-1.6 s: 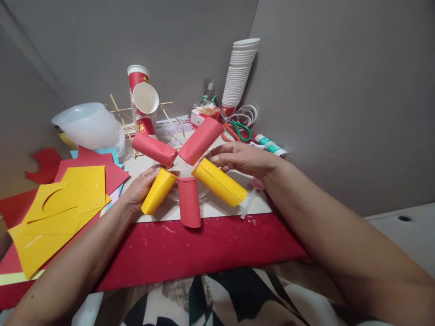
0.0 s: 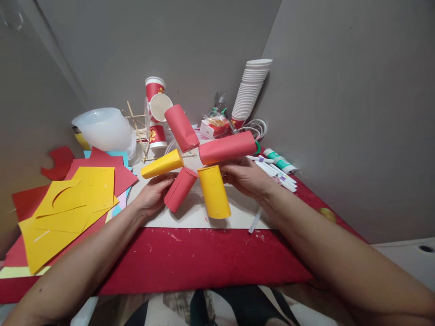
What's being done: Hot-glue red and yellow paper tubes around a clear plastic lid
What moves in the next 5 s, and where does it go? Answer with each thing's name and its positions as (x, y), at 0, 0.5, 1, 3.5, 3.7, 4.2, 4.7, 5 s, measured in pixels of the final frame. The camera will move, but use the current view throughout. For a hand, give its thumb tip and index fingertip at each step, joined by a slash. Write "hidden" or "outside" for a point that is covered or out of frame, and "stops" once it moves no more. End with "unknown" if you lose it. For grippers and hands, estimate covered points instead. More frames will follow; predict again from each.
clear lid with red and yellow paper tubes: (192, 160) (191, 160) (193, 161) (195, 172) (195, 175) (195, 176) (194, 171) (193, 168)
left hand: (178, 178)/(179, 177) (176, 177)/(178, 174) (177, 179)/(181, 175) (162, 188)/(172, 180) (164, 189)/(175, 183) (170, 191)/(176, 183) unknown
right hand: (213, 169)/(212, 164) (212, 171)/(213, 164) (210, 171)/(212, 166) (218, 168)/(208, 175) (216, 175)/(203, 175) (216, 171)/(203, 172) (233, 144)/(230, 147) (247, 138)/(247, 139)

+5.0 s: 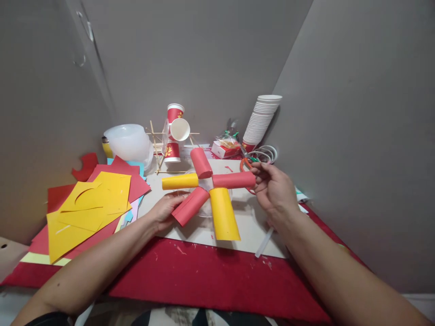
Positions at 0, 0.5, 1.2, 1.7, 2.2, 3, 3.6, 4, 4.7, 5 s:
clear lid with red and yellow paper tubes: (205, 184) (204, 200) (207, 195) stops
left hand: (195, 196)/(195, 198) (192, 202)/(193, 206) (178, 186)/(175, 190) (201, 211)/(209, 194) (197, 205)/(206, 198) (192, 206)/(207, 197) (202, 211)/(218, 199) (225, 227)/(225, 209) (222, 216)/(222, 205) (215, 224)/(219, 211)
right hand: (258, 163)/(258, 163) (256, 171)/(254, 170) (237, 173)/(234, 174) (220, 198)/(213, 193) (221, 199)/(213, 194) (223, 200)/(215, 194) (224, 202)/(215, 196) (222, 203)/(214, 196) (219, 206)/(214, 196) (222, 203)/(217, 197)

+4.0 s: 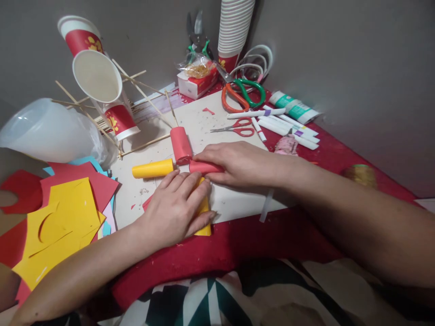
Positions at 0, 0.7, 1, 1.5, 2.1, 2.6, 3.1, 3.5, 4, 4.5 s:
clear lid with red and yellow paper tubes: (185, 170) (184, 170) (187, 171) (187, 171) (182, 177) (175, 185) (177, 185) (176, 186) (175, 190) (178, 185)
left hand: (215, 211)/(210, 184) (207, 202)/(204, 181) (202, 210)/(203, 190) (198, 208)/(203, 188) (215, 236)/(211, 210) (214, 236)/(205, 209) (215, 233)/(205, 210) (210, 233)/(206, 213) (174, 224)/(169, 203) (173, 222)/(171, 194)
right hand: (204, 176)/(194, 167) (203, 178)/(194, 166) (205, 175)/(197, 166) (206, 175)/(198, 167) (195, 188)/(198, 179) (194, 198)/(195, 185) (194, 198)/(195, 184) (196, 201)/(196, 184) (204, 235)/(197, 227) (199, 231)/(195, 221)

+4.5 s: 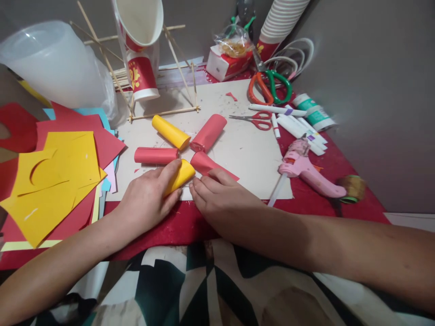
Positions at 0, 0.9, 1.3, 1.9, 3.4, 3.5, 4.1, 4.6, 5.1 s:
left hand: (175, 189)/(179, 162) (166, 166)/(172, 155) (166, 157)/(176, 153) (165, 153)/(173, 153) (194, 170)/(192, 167) (196, 168)/(193, 166) (195, 169)/(191, 164) (194, 168)/(191, 163) (195, 167)/(195, 168)
right hand: (200, 200)/(194, 193) (201, 200)/(193, 194) (199, 200)/(190, 193) (197, 201)/(192, 193) (192, 208)/(191, 197) (192, 208)/(192, 199) (192, 209)/(193, 201) (194, 208)/(190, 203) (192, 207)/(194, 203)

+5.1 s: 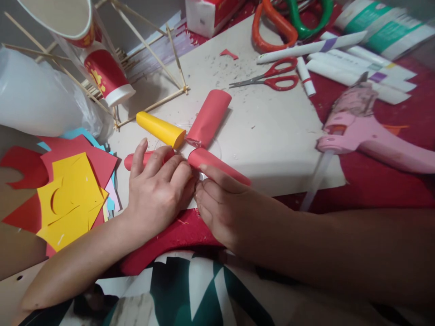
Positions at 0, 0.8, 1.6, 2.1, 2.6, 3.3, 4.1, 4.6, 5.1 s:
left hand: (190, 174)/(191, 175) (190, 176)/(188, 170) (169, 198)/(170, 166) (193, 174)/(195, 141) (208, 176)/(206, 138) (210, 180)/(202, 138) (91, 155)/(98, 172) outside outside
right hand: (199, 218)/(202, 211) (200, 217)/(200, 208) (201, 217)/(208, 213) (196, 204)/(195, 199) (231, 117)/(216, 93) (213, 124)/(201, 98) unknown

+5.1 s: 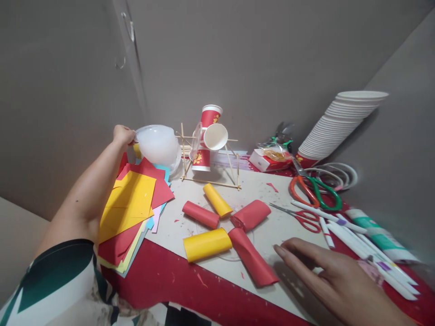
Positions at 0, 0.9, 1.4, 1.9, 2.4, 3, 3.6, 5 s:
clear round plastic lid: hidden (243, 216) (261, 219) (237, 220) (237, 229) stops
left hand: (139, 128)/(134, 129) (189, 223)/(207, 224) (224, 216)/(224, 196) (213, 207)/(212, 198) (222, 229)/(230, 208) (224, 236)/(228, 213) (235, 243)/(241, 211) (236, 246)/(241, 216)
right hand: (278, 251)/(283, 265) (303, 252)/(302, 263) (307, 225)/(302, 236) (263, 216)/(283, 237) (263, 218)/(283, 240) (260, 216)/(277, 238) (261, 217)/(277, 236) (268, 240)/(268, 245)

